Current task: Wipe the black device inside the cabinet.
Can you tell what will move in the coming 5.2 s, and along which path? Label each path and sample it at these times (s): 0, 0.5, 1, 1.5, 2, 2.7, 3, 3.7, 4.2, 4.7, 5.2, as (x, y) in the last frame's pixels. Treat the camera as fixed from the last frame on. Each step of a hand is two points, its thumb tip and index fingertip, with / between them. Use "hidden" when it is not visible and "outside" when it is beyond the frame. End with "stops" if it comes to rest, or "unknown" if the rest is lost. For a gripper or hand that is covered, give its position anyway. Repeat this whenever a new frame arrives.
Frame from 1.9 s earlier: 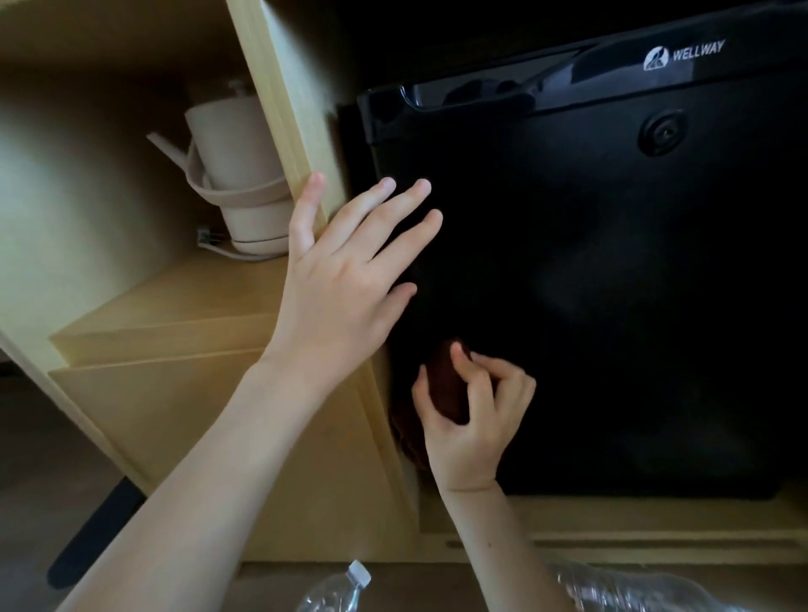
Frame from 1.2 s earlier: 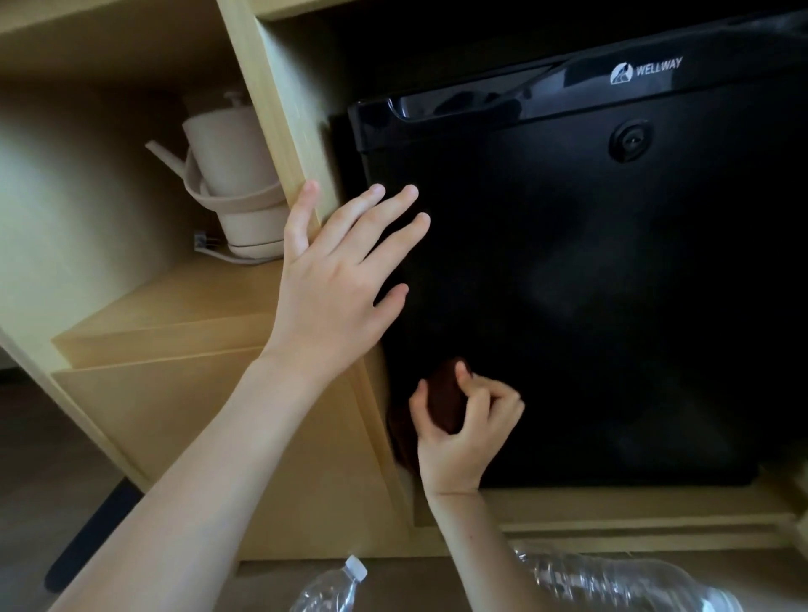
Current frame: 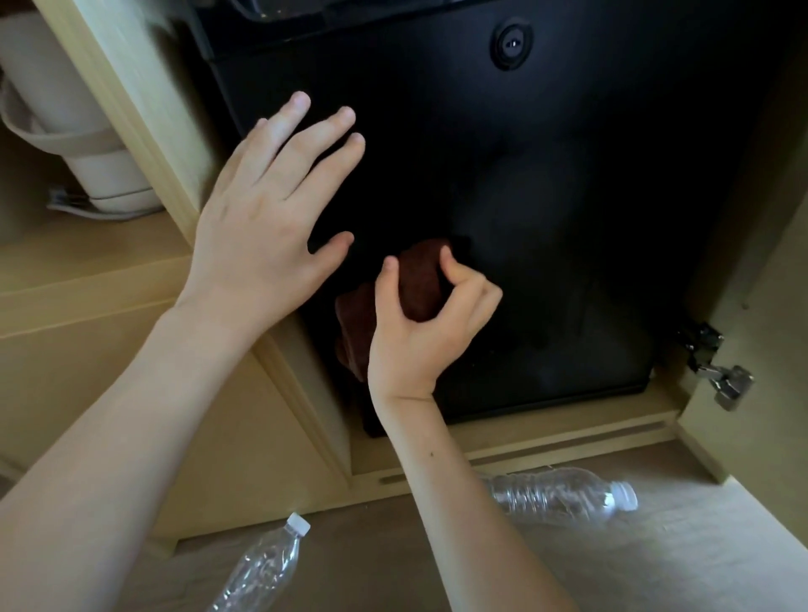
dark brown rag: (401, 300) (423, 415) (384, 343) (397, 433) (396, 302) (423, 386) (421, 327) (354, 342) (394, 444) (370, 344) (426, 404)
left hand: (342, 223)/(343, 133) (341, 222)/(343, 132) (340, 224)/(345, 132) (340, 221)/(343, 129) (367, 231)/(378, 147) (367, 235)/(383, 157) (370, 234)/(380, 161) (316, 218)/(322, 133) (316, 218)/(323, 139) (315, 215)/(320, 137) (317, 215)/(329, 139)
right hand: (394, 263)/(435, 259) (440, 381)/(467, 388) (373, 312)/(411, 304) (402, 397)/(431, 400) (384, 267)/(425, 267) (435, 348)/(464, 350) (423, 287)/(457, 287) (342, 308)/(375, 302) (391, 412)/(416, 402) (363, 308)/(394, 300) (438, 365)/(465, 365)

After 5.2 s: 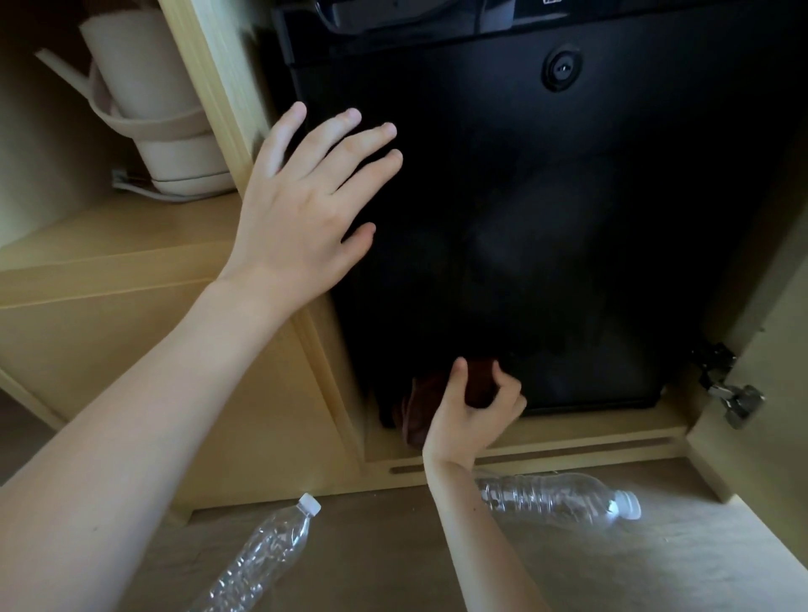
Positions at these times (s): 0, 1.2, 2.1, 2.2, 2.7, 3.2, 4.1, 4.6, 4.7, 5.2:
dark brown rag: (444, 397) (459, 386) (479, 424) (476, 422) (499, 388) (515, 353) (533, 400) (558, 313) (555, 346) (586, 324)
left hand: (365, 210)/(385, 142) (399, 225)/(423, 147) (448, 266)/(479, 197) (447, 268)/(480, 197) (458, 282)/(497, 221) (459, 281)/(500, 221) (458, 285)/(502, 224) (491, 282)/(538, 221) (490, 281)/(538, 221) (504, 284)/(551, 218)
right hand: (458, 362)/(483, 363) (473, 353)/(500, 355) (505, 390)/(519, 400) (508, 386)/(522, 395) (495, 359)/(516, 359) (510, 317)/(536, 313) (534, 367)/(553, 371) (561, 274)/(587, 269) (559, 311)/(582, 309) (592, 283)/(616, 277)

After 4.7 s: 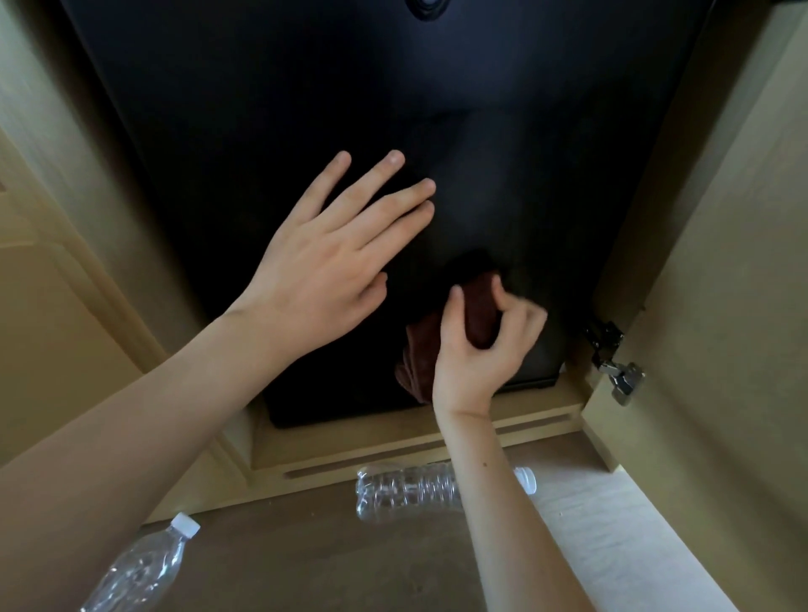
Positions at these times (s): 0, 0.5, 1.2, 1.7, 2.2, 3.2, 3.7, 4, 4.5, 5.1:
dark brown rag: (452, 331) (479, 307) (490, 355) (494, 377) (524, 268) (517, 360) (572, 216) (561, 217) (509, 394) (543, 316)
left hand: (376, 260)/(421, 188) (390, 263)/(435, 184) (403, 269)/(449, 195) (421, 269)/(460, 201) (441, 266)/(478, 195) (449, 255)/(481, 187) (460, 233)/(496, 152) (454, 230)/(481, 152) (449, 238)/(479, 163) (441, 267)/(474, 210)
right hand: (456, 293)/(479, 290) (483, 261)/(508, 254) (492, 315)/(514, 313) (502, 339)/(519, 344) (535, 217)/(556, 218) (547, 326)/(559, 329) (609, 150)/(642, 152) (588, 148)/(609, 156) (535, 358)/(545, 366) (575, 271)/(592, 270)

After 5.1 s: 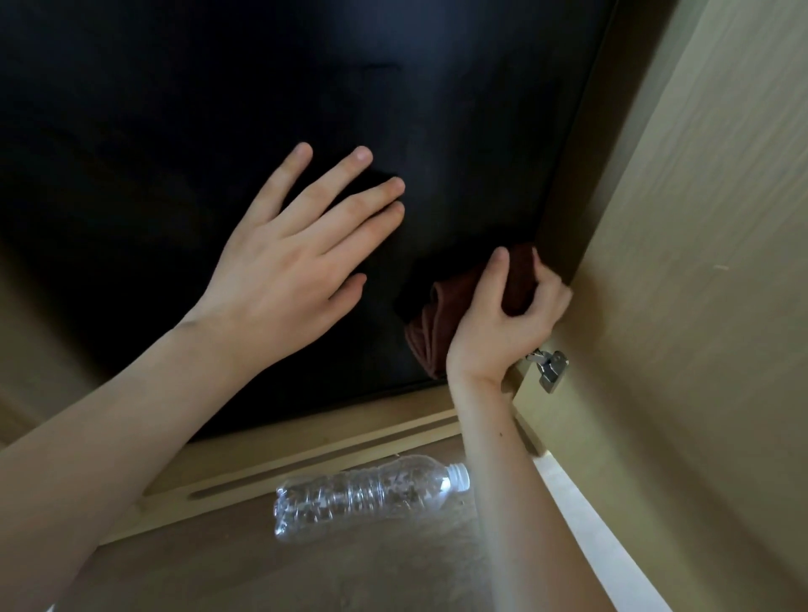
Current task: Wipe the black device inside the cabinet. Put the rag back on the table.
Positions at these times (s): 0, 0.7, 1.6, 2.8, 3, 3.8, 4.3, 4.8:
dark brown rag: (470, 307) (425, 391) (230, 440) (320, 425) (319, 443) hidden hidden hidden
left hand: (355, 254)/(388, 188) (322, 296)/(351, 240) (214, 327)/(255, 277) (275, 360)/(285, 324) (271, 385)/(277, 359) unknown
right hand: (500, 258)/(517, 257) (465, 356)/(472, 365) (260, 396)/(288, 405) (311, 382)/(340, 366) (310, 400)/(336, 382) unknown

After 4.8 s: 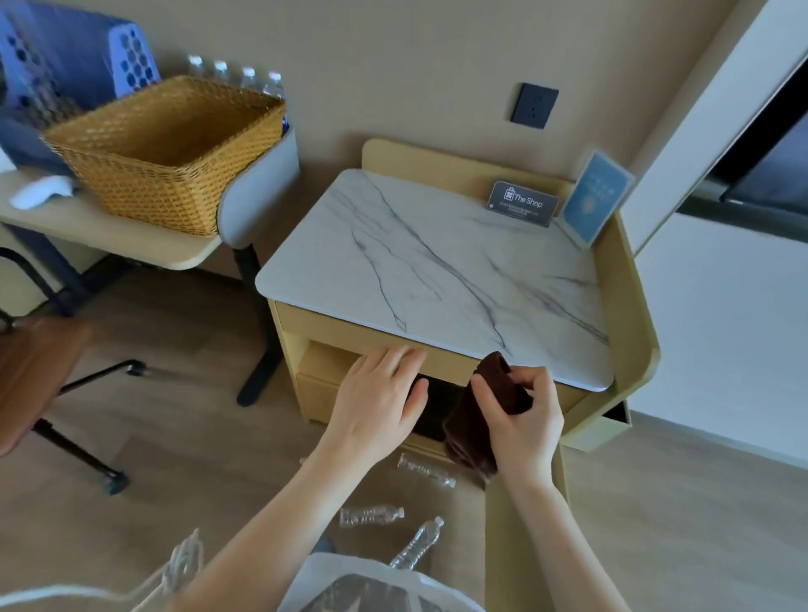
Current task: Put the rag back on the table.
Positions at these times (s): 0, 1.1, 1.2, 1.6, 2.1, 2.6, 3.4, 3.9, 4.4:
dark brown rag: (484, 414) (319, 370) (290, 354) (263, 323) (310, 274) (332, 275) (328, 273) (309, 236) (328, 269)
left hand: (418, 379)/(417, 357) (195, 336)/(201, 322) (153, 316)/(161, 303) (148, 286)/(159, 278) (230, 227)/(235, 221) (277, 215)/(280, 211) (290, 217)/(296, 212) (265, 203)/(271, 199) (263, 202)/(268, 197)
right hand: (473, 380)/(502, 385) (296, 333)/(315, 332) (264, 314)/(283, 316) (232, 279)/(249, 277) (289, 236)/(303, 233) (312, 237)/(325, 237) (311, 248)/(327, 246) (298, 207)/(306, 196) (335, 239)/(348, 235)

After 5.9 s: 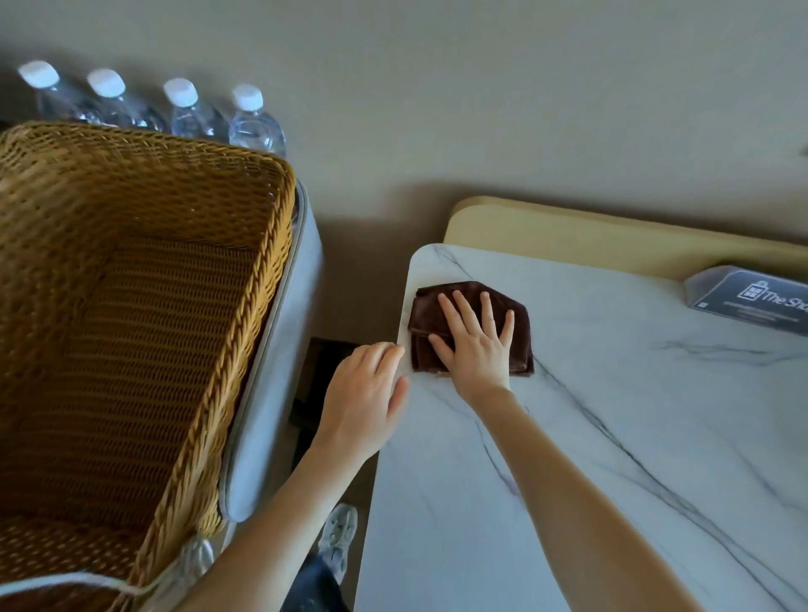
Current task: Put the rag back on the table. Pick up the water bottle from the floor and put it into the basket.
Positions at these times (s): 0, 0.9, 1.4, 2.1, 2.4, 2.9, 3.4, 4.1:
dark brown rag: (470, 328) (463, 286) stops
left hand: (401, 374)/(399, 350) (407, 355)/(406, 324) (486, 428)/(485, 376) outside/(442, 609) outside outside outside outside
right hand: (433, 335)/(446, 297) (465, 306)/(473, 288) (532, 423)/(548, 394) outside outside outside outside unknown

